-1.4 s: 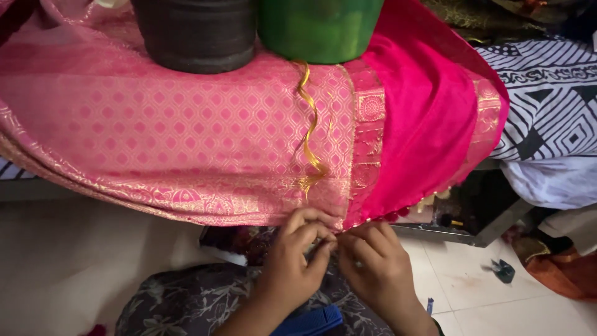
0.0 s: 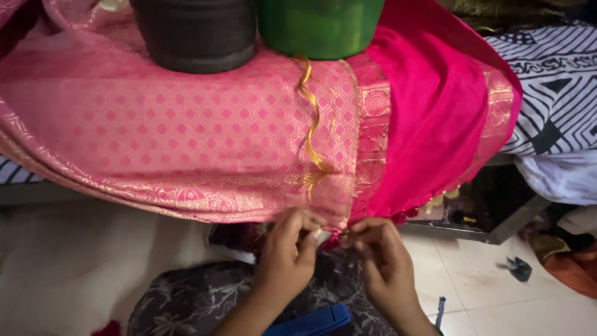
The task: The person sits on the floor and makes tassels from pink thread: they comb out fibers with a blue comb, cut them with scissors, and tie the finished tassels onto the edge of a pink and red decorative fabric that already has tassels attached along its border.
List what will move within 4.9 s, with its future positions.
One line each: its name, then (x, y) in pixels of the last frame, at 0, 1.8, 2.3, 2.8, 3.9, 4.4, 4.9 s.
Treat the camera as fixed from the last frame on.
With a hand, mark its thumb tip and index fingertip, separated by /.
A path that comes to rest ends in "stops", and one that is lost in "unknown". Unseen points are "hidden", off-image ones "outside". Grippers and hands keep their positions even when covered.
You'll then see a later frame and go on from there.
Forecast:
black-handled scissors: hidden hidden (376, 265) (425, 272) hidden hidden hidden
left hand: (319, 232)/(319, 231) (321, 236)/(317, 238) (303, 246)/(303, 248) (327, 231)/(333, 225) (293, 248)/(300, 250) (300, 263)/(307, 259) (284, 244)/(288, 248)

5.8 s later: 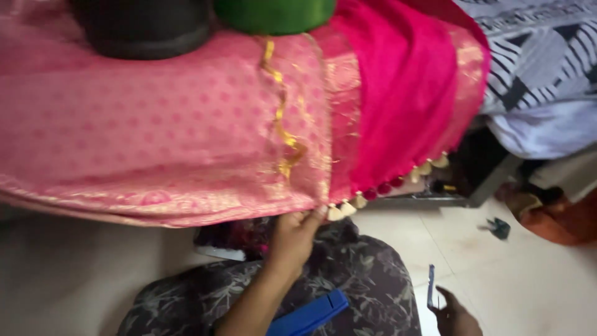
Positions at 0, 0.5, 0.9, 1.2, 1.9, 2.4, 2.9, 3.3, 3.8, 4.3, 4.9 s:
blue comb: (310, 314) (310, 314) (310, 314) (301, 326) (300, 278) (312, 311) (322, 328) (322, 328) (359, 294) (469, 285) (431, 284)
pink thread bundle: hidden hidden outside outside outside outside outside (387, 307) (359, 334) (376, 304) (372, 302)
left hand: (325, 208)/(331, 203) (273, 261)/(269, 241) outside outside outside outside outside/(305, 331) (349, 328)/(346, 325) outside (334, 316)/(330, 313) (327, 323)/(324, 319)
right hand: (433, 308)/(440, 288) (460, 327)/(472, 316) (409, 262)/(412, 256) outside/(300, 326) (342, 296)/(332, 278) (346, 302)/(334, 286) outside (450, 287)/(446, 285) (375, 297)/(371, 287) (451, 327)/(450, 320) (440, 332)/(439, 318)

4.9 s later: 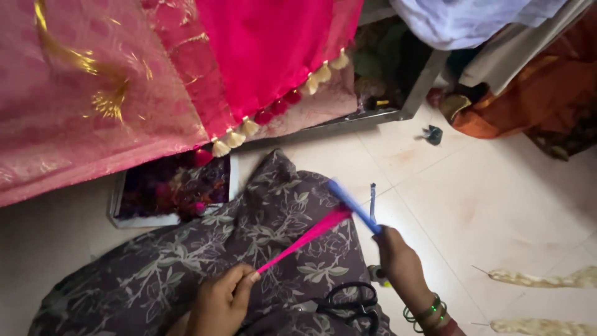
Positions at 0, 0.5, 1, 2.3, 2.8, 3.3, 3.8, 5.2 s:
blue comb: (356, 208) (317, 237) (359, 237) (370, 240) stops
black-handled scissors: (334, 304) (334, 304) (334, 304) (334, 304) (320, 309) hidden hidden (320, 306)
pink thread bundle: (304, 240) (299, 240) (304, 239) (170, 312) (160, 300) (160, 303) (161, 297) (150, 299)
left hand: (254, 274)/(252, 270) (250, 274)/(248, 272) (261, 276)/(259, 274) (273, 296)/(273, 287) (251, 259)/(247, 255) (232, 247)/(233, 248) (240, 246)/(238, 251) (232, 248)/(230, 246)
right hand: (374, 250)/(372, 238) (369, 247)/(369, 237) (340, 239)/(336, 223) (284, 288)/(285, 288) (354, 327)/(333, 302) unknown

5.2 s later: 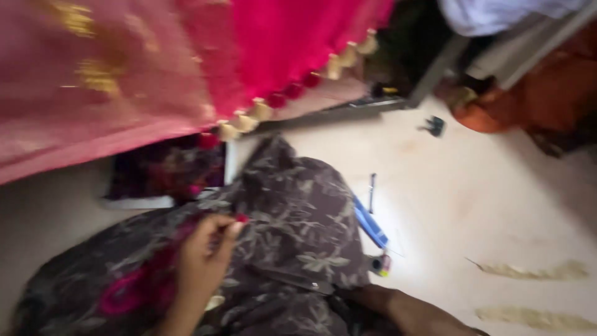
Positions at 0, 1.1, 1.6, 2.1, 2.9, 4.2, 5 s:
pink thread bundle: (154, 275) hidden outside (244, 315) (246, 322) (285, 248) (249, 205)
long metal needle: hidden hidden hidden (274, 254) (272, 264) hidden (202, 218)
right hand: (366, 307)/(353, 294) (397, 181)/(399, 177) (326, 234)/(319, 222) (284, 271)/(283, 259) (280, 279)/(277, 270) (334, 199)/(332, 198) (269, 238)/(259, 222)

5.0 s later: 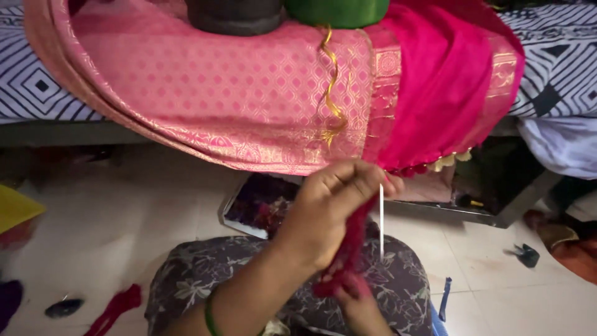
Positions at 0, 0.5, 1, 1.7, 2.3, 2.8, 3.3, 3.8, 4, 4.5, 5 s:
blue comb: (437, 323) (437, 323) (437, 323) (437, 323) (437, 323) (437, 323) (450, 282) (442, 259) (480, 264) (412, 260) (405, 255)
pink thread bundle: (353, 245) (357, 209) (360, 247) (485, 250) (407, 271) (395, 275) (400, 280) (390, 281) (385, 279) stops
long metal needle: (382, 220) (389, 213) (414, 224) outside (413, 229) (331, 236) hidden hidden hidden hidden hidden
small dark blue strip: (445, 299) (445, 299) (445, 299) (445, 299) (445, 299) (445, 299) (470, 292) (507, 275) stops
left hand: (373, 176)/(386, 186) (366, 171)/(380, 176) (350, 184)/(371, 192) (347, 289)/(344, 297) (401, 279)/(409, 270) (341, 255)/(347, 253) (354, 274)/(352, 270) (344, 270)/(339, 272) (336, 271)/(332, 272) (342, 285)/(338, 284) (339, 287)/(334, 284)
right hand: (337, 288)/(333, 271) (400, 232)/(408, 211) (398, 221)/(404, 217) outside (414, 272)/(409, 260) (454, 296)/(449, 297) (454, 316)/(457, 306) (450, 305)/(451, 302) (467, 299)/(465, 296) (433, 296)/(431, 286) (432, 295)/(437, 290)

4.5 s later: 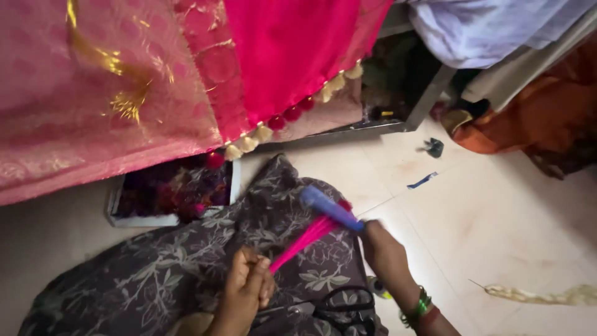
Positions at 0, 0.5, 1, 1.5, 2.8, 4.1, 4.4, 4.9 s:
blue comb: (333, 210) (328, 204) (325, 214) (356, 192) (317, 220) (337, 212) (384, 194) (299, 225)
left hand: (267, 264)/(263, 264) (266, 265)/(261, 264) (252, 264)/(246, 264) (251, 264)/(245, 265) (261, 270)/(253, 270) (261, 277)/(254, 277) (267, 279)/(260, 279) (261, 279)/(255, 279)
right hand: (361, 237)/(358, 227) (362, 233)/(366, 226) (361, 238)/(365, 234) (372, 242)/(372, 231) (360, 242)/(358, 232) (360, 242)/(364, 236) (384, 222)/(386, 227) (354, 244)/(353, 230)

